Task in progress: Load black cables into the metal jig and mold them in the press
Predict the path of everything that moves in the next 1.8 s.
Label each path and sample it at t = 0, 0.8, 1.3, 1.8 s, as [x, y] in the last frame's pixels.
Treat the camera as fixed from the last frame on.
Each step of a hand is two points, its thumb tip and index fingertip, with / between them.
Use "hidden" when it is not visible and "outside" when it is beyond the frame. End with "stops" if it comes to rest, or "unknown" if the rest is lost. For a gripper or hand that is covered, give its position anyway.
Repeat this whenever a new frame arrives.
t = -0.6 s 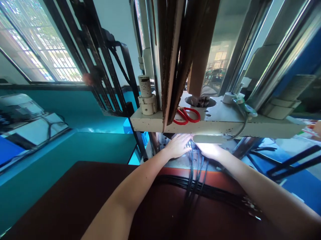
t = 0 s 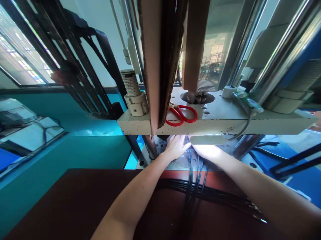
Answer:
left hand: [190, 144]/[189, 135] [189, 143]/[188, 137] [180, 136]/[182, 134] [175, 138]/[177, 138]
right hand: [194, 139]/[184, 136] [195, 137]/[188, 138] [211, 139]/[204, 136] unknown

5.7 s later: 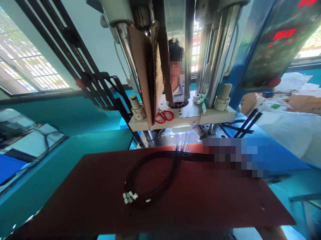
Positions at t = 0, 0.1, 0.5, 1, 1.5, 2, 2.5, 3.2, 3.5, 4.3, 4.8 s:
black cable bundle with white connectors: [153, 156] [153, 156] [153, 156] [153, 156] [153, 156] [156, 161] [165, 162] [159, 161] stops
long slotted metal jig bar: hidden hidden [241, 162] [241, 162] [241, 162] [241, 162] [241, 162] [241, 162] [241, 162] [224, 161] [232, 164]
right hand: [247, 209]/[248, 198] [249, 211]/[249, 203] [252, 214]/[252, 213] [268, 203]/[263, 199] [271, 175]/[260, 165] [225, 149]/[216, 141] [247, 162]/[245, 150] [240, 157]/[228, 147] [220, 156]/[206, 155] [236, 183]/[235, 182] [241, 173]/[228, 175]

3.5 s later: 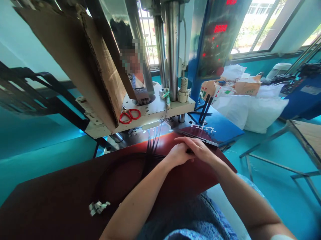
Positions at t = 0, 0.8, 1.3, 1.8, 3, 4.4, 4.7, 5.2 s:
long slotted metal jig bar: [202, 139] [190, 143] [196, 144] [194, 143] [195, 143] [193, 142] stops
left hand: [195, 157]/[195, 157] [194, 159]/[188, 156] [197, 160]/[197, 164] [196, 160]/[196, 164] [198, 154]/[193, 157] [191, 144]/[188, 150] [192, 149]/[190, 150] [193, 149]/[189, 151]
right hand: [184, 139]/[173, 141] [200, 157]/[200, 157] [202, 149]/[194, 154] [199, 150]/[194, 155] [200, 150]/[198, 159] [199, 150]/[194, 154] [199, 150]/[193, 148] [195, 151]/[192, 142]

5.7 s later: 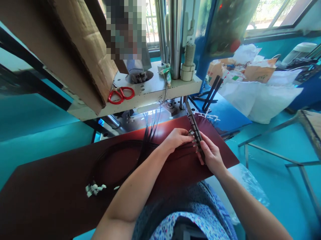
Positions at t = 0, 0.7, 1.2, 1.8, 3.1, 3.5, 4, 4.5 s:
long slotted metal jig bar: [196, 131] [195, 132] [195, 132] [193, 132] [194, 133] [192, 132] [193, 133] [188, 133]
left hand: [196, 138]/[190, 139] [194, 134]/[189, 134] [192, 132]/[187, 134] [187, 127]/[183, 128] [183, 125]/[179, 131] [182, 125]/[178, 132] [178, 120]/[178, 124] [177, 124]/[179, 128]
right hand: [201, 141]/[198, 131] [199, 141]/[197, 131] [200, 142]/[198, 131] [197, 142]/[195, 132] [199, 142]/[196, 132] [196, 143]/[195, 132] [197, 142]/[195, 132] [192, 144]/[191, 133]

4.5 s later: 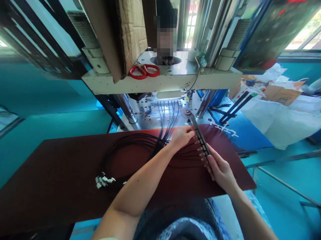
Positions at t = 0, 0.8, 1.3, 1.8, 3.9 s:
black cable bundle with white connectors: [160, 143] [161, 134] [162, 130] [167, 130] hidden
black cable bundle with white connectors: [140, 139] [131, 137] [131, 137] [131, 137] [124, 147]
long slotted metal jig bar: [202, 143] [199, 148] [199, 148] [199, 148] [198, 135]
long slotted metal jig bar: [168, 101] hidden hidden [175, 106] hidden
left hand: [194, 132]/[195, 136] [176, 126]/[168, 124] [172, 128]/[167, 123] [174, 117]/[180, 122] [154, 166]/[153, 138]

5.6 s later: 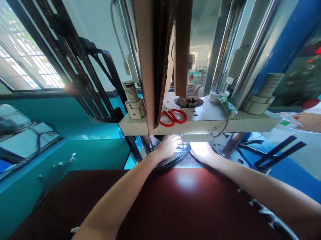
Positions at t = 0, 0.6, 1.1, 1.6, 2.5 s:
left hand: [177, 145]/[181, 144] [181, 144]/[182, 144] [179, 146]/[184, 141] [174, 147]/[182, 139] [193, 148]/[194, 139]

